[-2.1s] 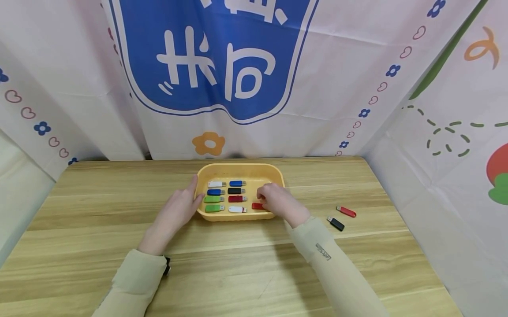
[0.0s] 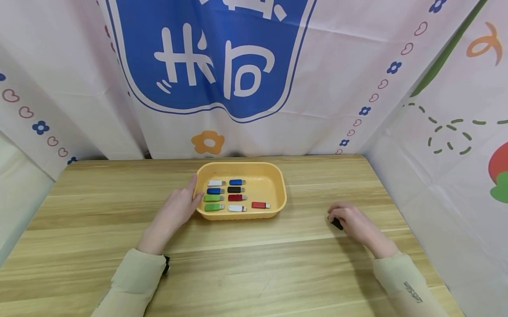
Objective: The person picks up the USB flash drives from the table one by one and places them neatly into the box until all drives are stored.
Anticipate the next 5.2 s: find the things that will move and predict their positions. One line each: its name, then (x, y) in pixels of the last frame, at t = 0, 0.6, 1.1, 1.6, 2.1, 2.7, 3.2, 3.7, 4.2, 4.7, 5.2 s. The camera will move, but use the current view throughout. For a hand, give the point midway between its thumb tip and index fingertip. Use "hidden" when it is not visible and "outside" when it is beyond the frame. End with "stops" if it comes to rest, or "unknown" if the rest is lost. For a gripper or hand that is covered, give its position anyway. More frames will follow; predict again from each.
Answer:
black USB flash drive: (337, 223) (327, 219) (316, 213) (308, 203) (300, 189) (275, 186) (263, 192) stops
right hand: (327, 219) (321, 218) (311, 214) (304, 203) (295, 189) (270, 186) (258, 192) (256, 194) stops

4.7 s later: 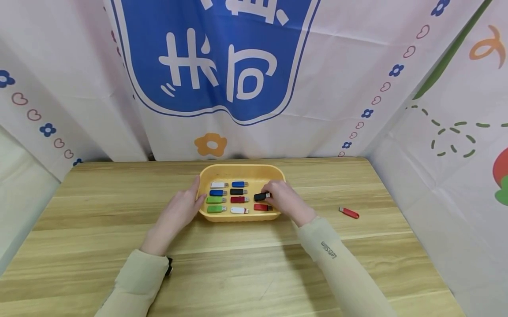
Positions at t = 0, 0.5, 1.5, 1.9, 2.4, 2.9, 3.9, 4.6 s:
right hand: (257, 198) (258, 198) (259, 198) (257, 194) (258, 188) (284, 181) (336, 208) (334, 211)

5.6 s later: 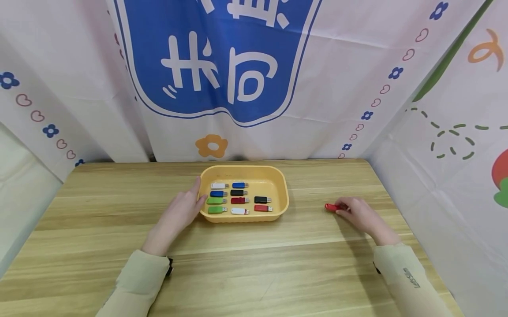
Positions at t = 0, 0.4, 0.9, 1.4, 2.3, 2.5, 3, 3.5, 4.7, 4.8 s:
red USB flash drive: (333, 208) (326, 201) (314, 189) (298, 181) (272, 183) (267, 185) (265, 186) (265, 187) (262, 191) (262, 191)
right hand: (328, 209) (321, 202) (309, 191) (294, 182) (268, 183) (263, 185) (260, 187) (259, 188) (257, 192) (257, 192)

